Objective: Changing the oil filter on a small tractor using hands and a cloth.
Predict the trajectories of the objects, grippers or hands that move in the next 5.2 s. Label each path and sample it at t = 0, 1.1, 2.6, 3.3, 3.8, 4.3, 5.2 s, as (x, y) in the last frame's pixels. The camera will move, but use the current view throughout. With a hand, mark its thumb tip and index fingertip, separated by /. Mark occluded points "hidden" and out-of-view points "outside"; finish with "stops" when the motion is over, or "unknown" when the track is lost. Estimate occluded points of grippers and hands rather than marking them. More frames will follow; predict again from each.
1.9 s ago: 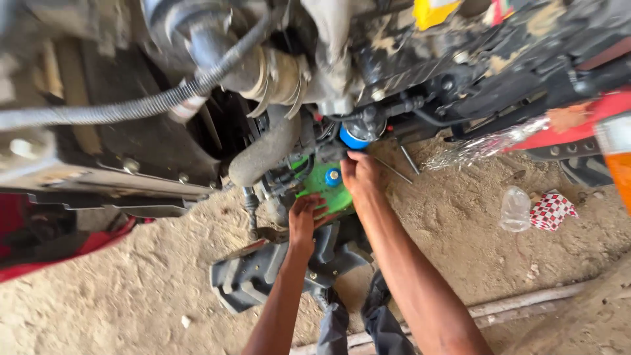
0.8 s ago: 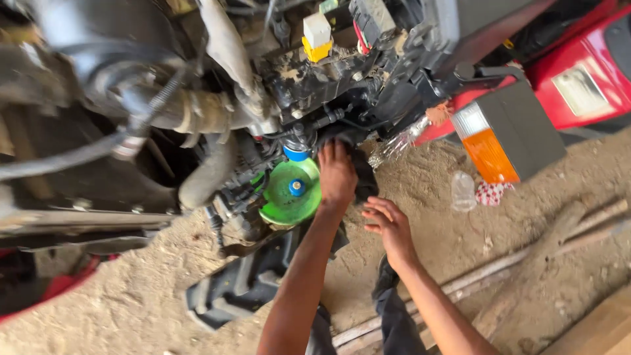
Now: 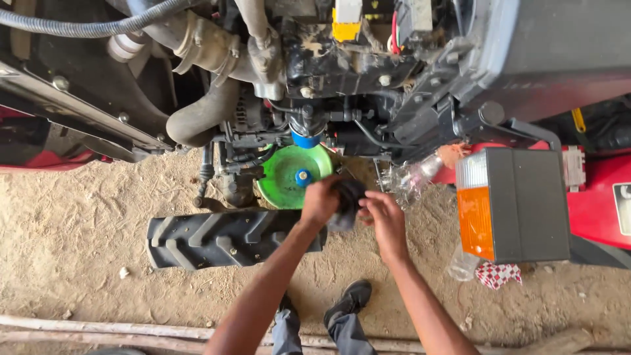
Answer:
dark grey rag: (345, 202) (345, 126) (362, 164) (330, 170) (329, 146) (320, 148) (296, 148)
left hand: (341, 190)/(348, 179) (317, 193)/(322, 187) (306, 173)/(308, 169) (308, 180)/(311, 178) (306, 183)/(309, 179) (307, 184)/(310, 177) (302, 202)/(302, 189)
right hand: (371, 199)/(365, 192) (330, 141)/(343, 113) (346, 161)/(356, 160) (322, 178)/(318, 173) (331, 166)/(333, 166) (325, 162)/(325, 161) (290, 168)/(289, 151)

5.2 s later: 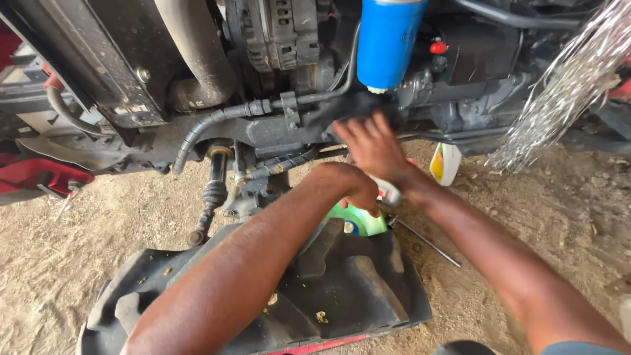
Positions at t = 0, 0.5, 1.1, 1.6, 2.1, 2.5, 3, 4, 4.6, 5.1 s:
dark grey rag: (350, 110) (343, 103) (381, 107) (358, 127) (390, 98) (369, 110) (372, 110) (358, 189) (357, 191) (358, 184)
left hand: (375, 219)/(363, 203) (379, 223)/(369, 207) (385, 228)/(373, 218) (389, 230)/(374, 216) (383, 218)/(373, 203) (386, 222)/(376, 206) (378, 213)/(366, 194) (348, 174)/(343, 180) (348, 177)/(343, 185) (354, 168)/(349, 169)
right hand: (341, 158)/(338, 120) (339, 135)/(330, 115) (365, 137)/(366, 114) (351, 169)/(351, 135) (396, 85)/(389, 75) (401, 99)/(390, 93) (376, 90)/(391, 94) (398, 80)/(370, 88) (397, 82)/(370, 91) (403, 127)/(382, 130)

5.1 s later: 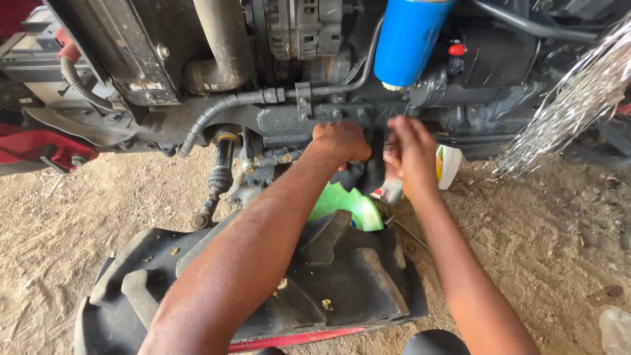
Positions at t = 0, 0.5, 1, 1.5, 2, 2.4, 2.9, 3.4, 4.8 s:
dark grey rag: (361, 170) (384, 105) (378, 113) (380, 110) (376, 109) (373, 99) (375, 112) (367, 133) (400, 128)
left hand: (359, 154)/(353, 155) (362, 156)/(359, 144) (357, 155)/(351, 151) (368, 160)/(353, 153) (358, 154)/(351, 156) (366, 162)/(353, 155) (360, 172)/(348, 167) (359, 173)/(348, 169) (358, 167)/(343, 163)
right hand: (409, 116)/(388, 119) (348, 136)/(351, 103) (385, 105)/(388, 105) (422, 79)/(418, 86) (409, 87)/(411, 94) (409, 80)/(409, 67) (360, 123)/(363, 106) (366, 143)/(371, 121) (419, 122)/(429, 120)

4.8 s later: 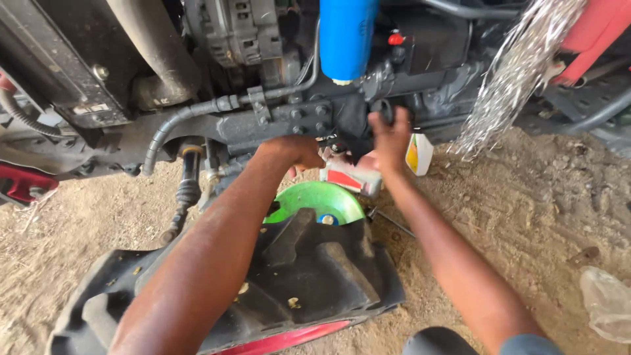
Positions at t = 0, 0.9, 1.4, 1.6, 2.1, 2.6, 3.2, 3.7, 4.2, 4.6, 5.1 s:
dark grey rag: (357, 123) (358, 93) hidden hidden hidden hidden hidden hidden hidden hidden hidden
left hand: (321, 166)/(308, 165) (349, 127)/(346, 125) outside unknown
right hand: (373, 115)/(383, 112) (357, 81)/(366, 74) unknown

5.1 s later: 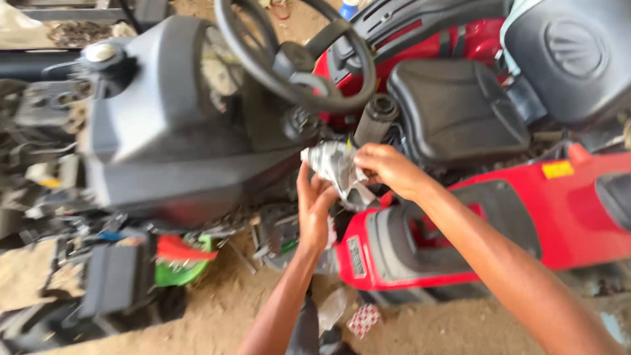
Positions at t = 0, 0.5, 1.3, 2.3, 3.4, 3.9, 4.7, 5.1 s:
grey and white cloth: (333, 166) (277, 196) (222, 179) (123, 349) outside (15, 336) (56, 211) (102, 203)
clear plastic wrapper: (340, 173) (281, 209) (327, 267) hidden hidden hidden hidden (164, 226)
left hand: (331, 189)/(308, 162) (264, 187)/(266, 184) (210, 145)/(225, 149) (106, 345)/(115, 327) outside outside/(43, 316) (60, 230)/(67, 217) (108, 205)/(110, 205)
right hand: (357, 158)/(354, 163) (293, 189)/(294, 186) (342, 256)/(349, 265) (156, 321)/(162, 307) outside/(39, 354) (13, 341)/(29, 335) (97, 206)/(100, 204) (120, 194)/(126, 192)

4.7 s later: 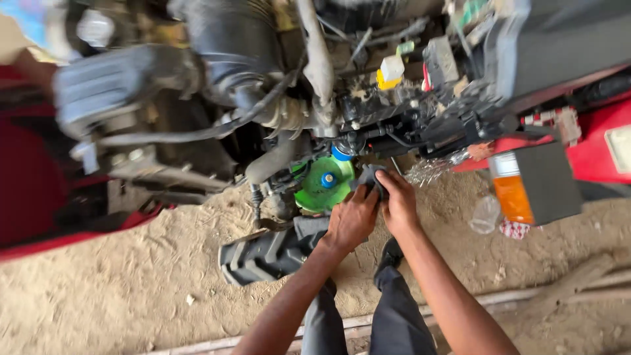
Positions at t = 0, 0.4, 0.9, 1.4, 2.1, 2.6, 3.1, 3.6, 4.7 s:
grey and white cloth: (367, 185) (358, 170) (356, 165) (363, 172) (358, 169) (354, 171) (353, 176) (346, 179) (348, 181)
left hand: (376, 207)/(375, 190) (357, 170)/(350, 170) (348, 185)/(352, 170) (343, 194)/(359, 171) (346, 190)/(356, 167) (346, 191)/(353, 168) (349, 181)/(344, 173) (342, 188)/(337, 182) (340, 181)/(336, 180)
right hand: (384, 173)/(379, 171) (363, 155)/(364, 153) (371, 161)/(372, 157) (374, 160)/(373, 158) (365, 156)/(364, 156) (359, 156)/(361, 154) stops

